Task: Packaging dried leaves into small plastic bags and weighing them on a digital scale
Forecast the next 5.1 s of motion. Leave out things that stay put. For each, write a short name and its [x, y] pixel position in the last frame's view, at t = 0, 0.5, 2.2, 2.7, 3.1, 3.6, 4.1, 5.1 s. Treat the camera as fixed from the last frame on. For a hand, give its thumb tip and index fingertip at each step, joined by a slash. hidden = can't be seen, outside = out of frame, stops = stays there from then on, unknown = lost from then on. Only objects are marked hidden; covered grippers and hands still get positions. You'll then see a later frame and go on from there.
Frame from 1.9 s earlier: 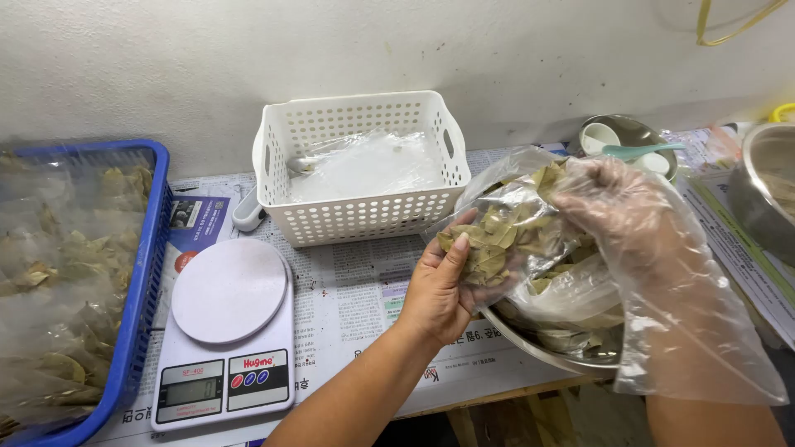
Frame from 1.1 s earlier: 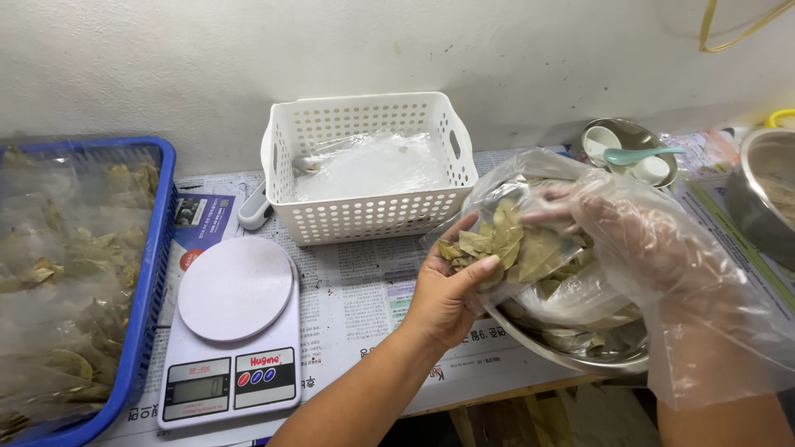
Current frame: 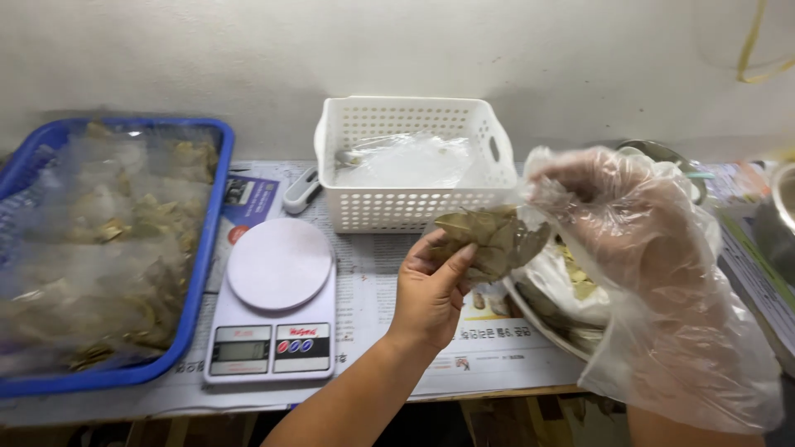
small clear bag of dried leaves: [491, 240] [294, 225] [252, 264] [292, 255] [291, 258] [248, 289] [205, 204] [139, 205]
left hand: [470, 251]/[459, 229] [248, 303]/[146, 268] [265, 318]/[259, 282] [318, 336]/[293, 290] [312, 330]/[289, 290] [274, 299]/[245, 269] [120, 276]/[110, 229] [144, 245]/[167, 238]
right hand: [542, 196]/[538, 181] [310, 183]/[320, 194] [269, 231]/[249, 193] [294, 213]/[295, 208] [282, 206]/[284, 211] [279, 270]/[250, 223] [280, 185]/[269, 188] [175, 170]/[169, 177]

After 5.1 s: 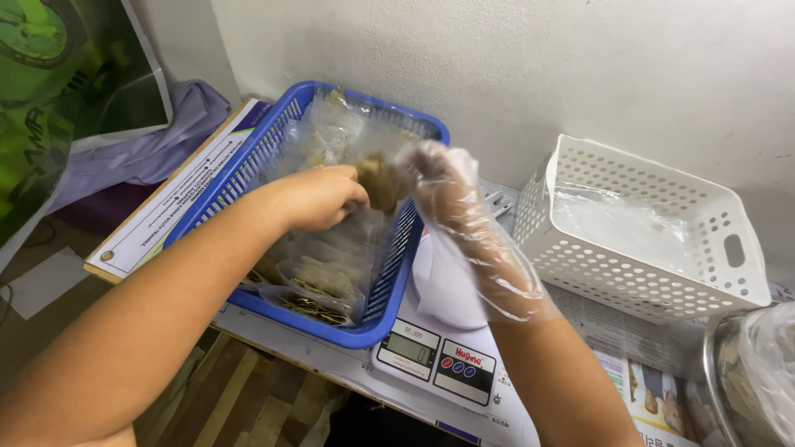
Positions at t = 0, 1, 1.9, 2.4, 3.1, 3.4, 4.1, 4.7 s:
small clear bag of dried leaves: hidden hidden hidden [591, 207] [743, 252] [722, 351] [685, 336] [695, 336]
left hand: [344, 210]/[359, 209] [366, 182]/[379, 163] [585, 239]/[582, 200] [566, 192]/[563, 192] [677, 246]/[678, 257] [676, 326]/[679, 333] [664, 314]/[652, 327] [664, 305]/[654, 312]
right hand: [411, 158]/[400, 162] [405, 182]/[412, 171] [632, 344]/[619, 310] [631, 337]/[640, 313] outside outside/[783, 326] outside outside

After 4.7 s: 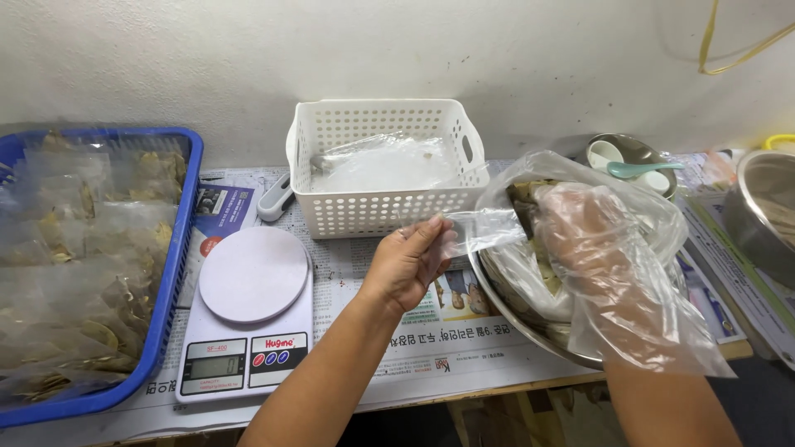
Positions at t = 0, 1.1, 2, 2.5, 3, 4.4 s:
small clear bag of dried leaves: [475, 233] [493, 227] [500, 226] [510, 233] [527, 233] [474, 234]
left hand: [441, 218]/[442, 227] [462, 216]/[464, 223] [468, 213]/[480, 227] [473, 215]/[489, 232] [492, 214]/[503, 223] [472, 232]/[459, 212]
right hand: [548, 216]/[557, 203] [584, 206]/[584, 198] [594, 216]/[604, 194] [611, 184]/[619, 195] [580, 184]/[586, 170] [555, 187]/[565, 189]

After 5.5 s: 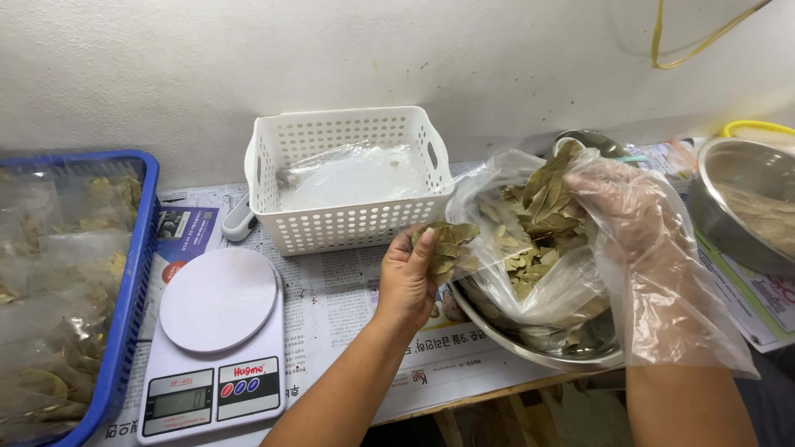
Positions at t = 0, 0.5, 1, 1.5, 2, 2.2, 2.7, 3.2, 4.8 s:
small clear bag of dried leaves: [455, 248] [460, 254] [469, 243] [489, 236] [448, 239] [443, 239] [447, 230] [261, 271] [209, 297]
handful of dried leaves: [550, 186] [537, 175] [501, 212] hidden hidden hidden hidden hidden hidden
left hand: [433, 232]/[434, 230] [438, 236]/[442, 232] [443, 237]/[445, 225] [453, 239]/[447, 217] [437, 233]/[434, 224] [440, 236]/[432, 230] [445, 238]/[433, 223] [259, 285]/[227, 278] [87, 333]/[70, 320]
right hand: [644, 179]/[587, 178] [581, 194]/[572, 171] [508, 211]/[514, 205] [517, 209]/[526, 201] [552, 228]/[538, 182] [580, 194]/[539, 188] [483, 211]/[492, 202] [252, 290]/[264, 237] [311, 256]/[297, 262]

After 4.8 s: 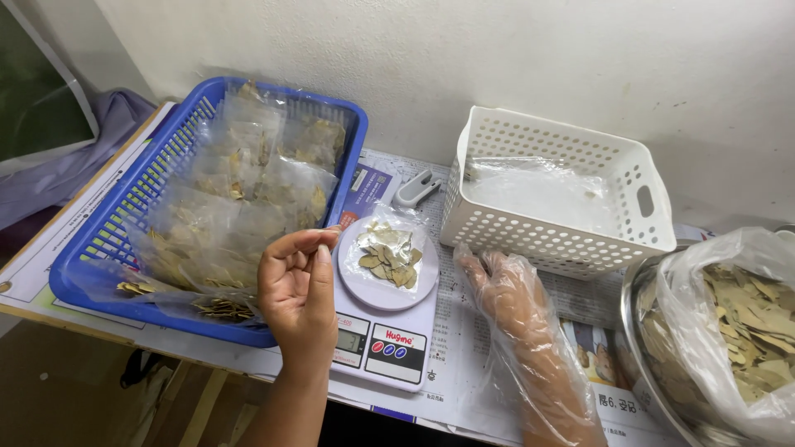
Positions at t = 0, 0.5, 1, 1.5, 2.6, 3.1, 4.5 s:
small clear bag of dried leaves: [390, 255] [390, 255] [444, 281] [600, 345] [681, 326] [719, 319] [571, 284]
handful of dried leaves: hidden hidden hidden hidden outside [776, 270] hidden
left hand: [322, 252]/[316, 237] [404, 286]/[378, 212] [447, 306]/[400, 221] [581, 344]/[567, 302] [654, 326]/[646, 285] [682, 321]/[678, 280] [543, 291]/[535, 246]
right hand: [480, 251]/[478, 254] [443, 261]/[451, 263] [467, 263]/[473, 263] outside outside [779, 289]/[780, 282] [728, 258]/[739, 244]

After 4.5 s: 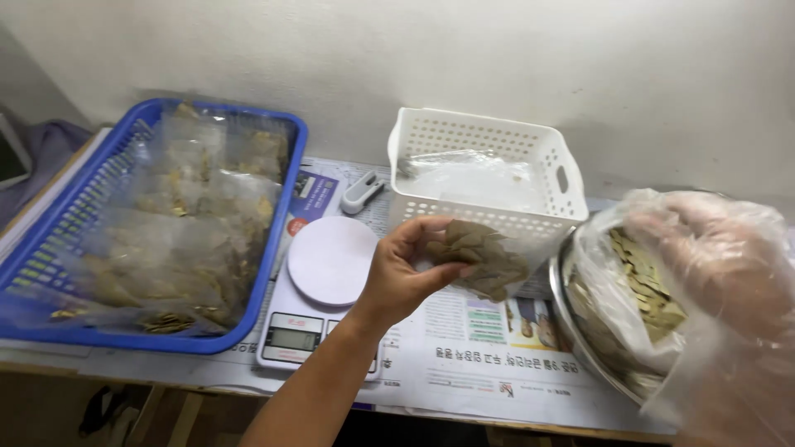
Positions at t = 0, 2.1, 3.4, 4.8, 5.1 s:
small clear bag of dried leaves: [481, 257] [342, 250] [238, 129] [252, 183] [239, 187]
left hand: [469, 271]/[460, 230] [387, 326]/[351, 264] [260, 190]/[258, 190] [263, 172]/[263, 167] [279, 146]/[299, 139]
right hand: [629, 222]/[641, 210] [367, 229]/[378, 236] [338, 86]/[331, 82] [340, 215]/[333, 201] [436, 316]/[436, 298]

